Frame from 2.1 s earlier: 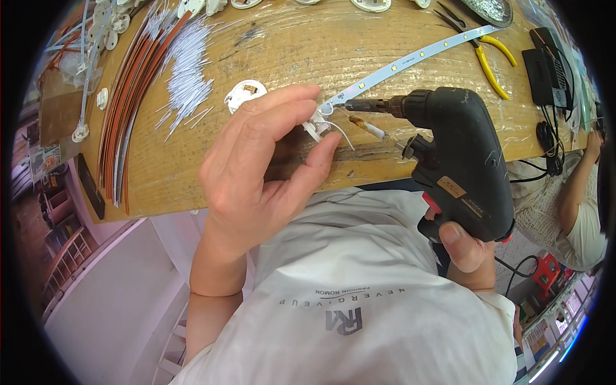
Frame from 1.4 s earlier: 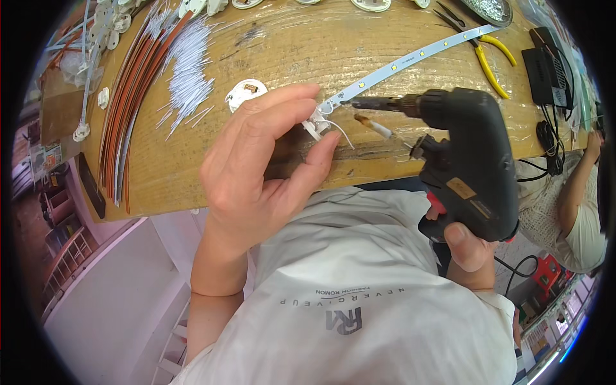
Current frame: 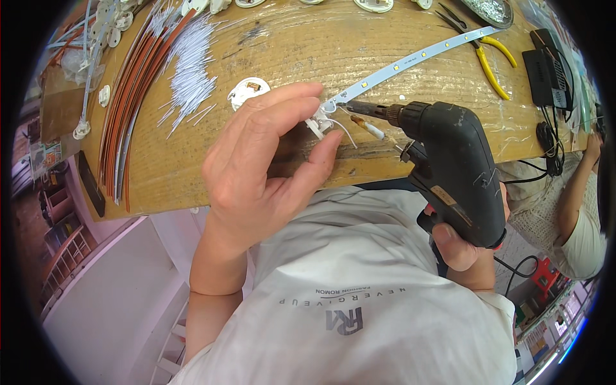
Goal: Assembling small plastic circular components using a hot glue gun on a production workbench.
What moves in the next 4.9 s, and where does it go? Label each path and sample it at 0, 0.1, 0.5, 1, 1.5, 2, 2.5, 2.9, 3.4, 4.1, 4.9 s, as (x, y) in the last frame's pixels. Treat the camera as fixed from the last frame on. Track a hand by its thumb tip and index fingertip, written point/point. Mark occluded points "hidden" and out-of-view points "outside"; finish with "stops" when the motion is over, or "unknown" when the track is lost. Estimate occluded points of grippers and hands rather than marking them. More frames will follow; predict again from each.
black soldering gun with red trigger: (456, 168) (456, 167) (471, 163) (482, 152) (491, 144) (488, 140) (475, 163) (470, 161) (474, 157) (551, 60) (510, 124)
LED strip with round white base: (397, 67) (396, 68) (396, 67) (397, 67) (404, 62) (406, 61) (400, 61) (402, 61) (405, 60) (407, 60) (418, 59)
left hand: (327, 136)/(315, 102) (327, 135)/(314, 100) (326, 134)/(313, 100) (327, 135)/(340, 111) (323, 134)/(337, 120) (324, 126)/(326, 119) (318, 120)/(324, 115) unknown
right hand: (435, 227)/(436, 190) (434, 228)/(436, 191) (438, 227)/(439, 194) (449, 229)/(447, 165) (461, 222)/(448, 162) (458, 219)/(446, 158) (453, 226)/(443, 193) (453, 226)/(443, 196) (457, 223)/(449, 195) (542, 64)/(532, 56) (481, 198)/(474, 128)

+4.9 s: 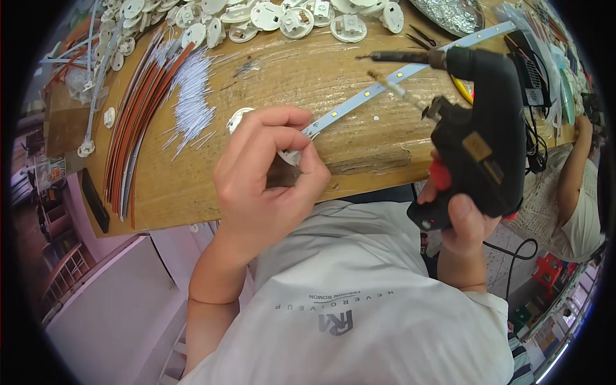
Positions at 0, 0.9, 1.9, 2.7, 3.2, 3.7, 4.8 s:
black soldering gun with red trigger: (479, 130) (448, 145) (424, 179) (402, 181) (401, 182) (407, 174) (404, 175)
left hand: (308, 149)/(303, 143) (305, 153)/(302, 153) (313, 157)/(313, 157) (313, 150)/(313, 152) (311, 147)/(312, 151) stops
right hand: (455, 201)/(448, 138) (419, 219)/(419, 184) (427, 231)/(421, 200) (417, 230)/(418, 205) (414, 229)/(416, 204) (420, 227)/(419, 205) (418, 227)/(417, 201)

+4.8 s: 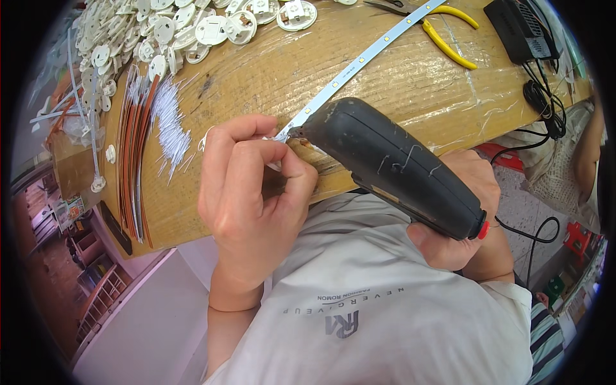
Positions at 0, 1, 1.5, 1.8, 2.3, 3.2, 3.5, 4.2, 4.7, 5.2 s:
black soldering gun with red trigger: (393, 166) (392, 166) (397, 166) (394, 166) (427, 150) (454, 129) (466, 120) (504, 129) (498, 145) (441, 168)
LED strip with round white base: (350, 70) (350, 70) (350, 71) (349, 71) (352, 70) (354, 63) (353, 59) (353, 83) (377, 102) (393, 91)
left hand: (283, 149)/(279, 154) (282, 151)/(279, 155) (281, 150)/(279, 153) (281, 150)/(279, 154) (280, 151)/(278, 155) (282, 154)/(280, 154) (285, 158)/(271, 136) (314, 195)/(283, 151) (308, 197)/(326, 178) (317, 205)/(332, 194)
right hand: (417, 222)/(409, 195) (418, 222)/(410, 195) (421, 224)/(413, 197) (414, 225)/(408, 197) (426, 222)/(416, 192) (438, 216)/(428, 168) (452, 213)/(437, 132) (456, 231)/(416, 131) (443, 229)/(413, 141) (365, 215)/(363, 195)

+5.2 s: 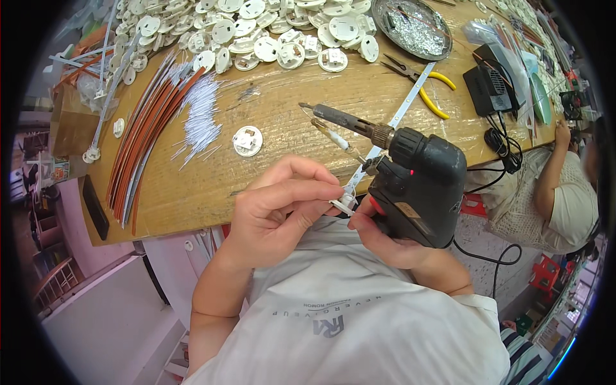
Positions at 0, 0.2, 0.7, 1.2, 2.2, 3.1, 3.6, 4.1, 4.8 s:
black soldering gun with red trigger: (420, 185) (421, 186) (432, 198) (444, 174) (428, 101) (457, 105) (422, 104) (415, 105) (413, 103)
LED strip with round white base: (393, 125) (395, 124) (401, 130) (277, 135) (561, 315) hidden hidden hidden hidden
left hand: (326, 203)/(344, 191) (329, 205)/(344, 194) (337, 220)/(346, 205) (238, 216)/(238, 205) (517, 307)/(523, 314) (392, 236)/(402, 222) (163, 134)/(154, 123) (158, 116)/(153, 113) (146, 116)/(142, 106)
right hand: (356, 223)/(360, 202) (358, 219)/(359, 221) (354, 227)/(364, 199) (395, 215)/(400, 189) (415, 133)/(390, 115) (437, 138)/(414, 115) (399, 154)/(395, 111) (393, 161)/(390, 114) (389, 158)/(384, 117)

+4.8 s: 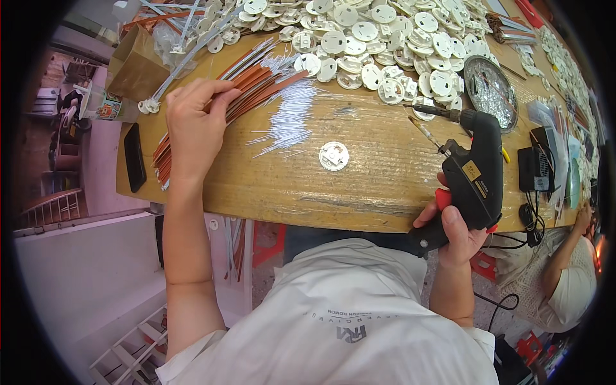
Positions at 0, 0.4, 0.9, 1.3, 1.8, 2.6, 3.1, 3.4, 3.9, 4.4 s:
black soldering gun with red trigger: (475, 168) (477, 177) (447, 184) (439, 198) (462, 190) (437, 228) (426, 229) (422, 230) (424, 230) (428, 231)
LED strip with short white wire: (204, 104) (298, 210) (313, 236) (320, 245) (316, 243) (312, 215) stops
round white plastic base: (333, 156) (333, 156) (333, 156) (333, 156) (333, 156) (339, 172) stops
left hand: (231, 92)/(230, 81) (315, 207)/(339, 193) (344, 237)/(354, 221) (358, 243)/(365, 228) (344, 222)/(345, 219) (323, 194)/(323, 194) (326, 195)/(323, 195) stops
right hand: (445, 209)/(448, 172) (423, 218)/(435, 175) (381, 229)/(394, 184) (374, 237)/(384, 210) (400, 234)/(409, 191) (419, 272)/(420, 241) (419, 266)/(413, 245) (416, 259)/(410, 242) (416, 255)/(409, 240) (417, 262)/(415, 244)

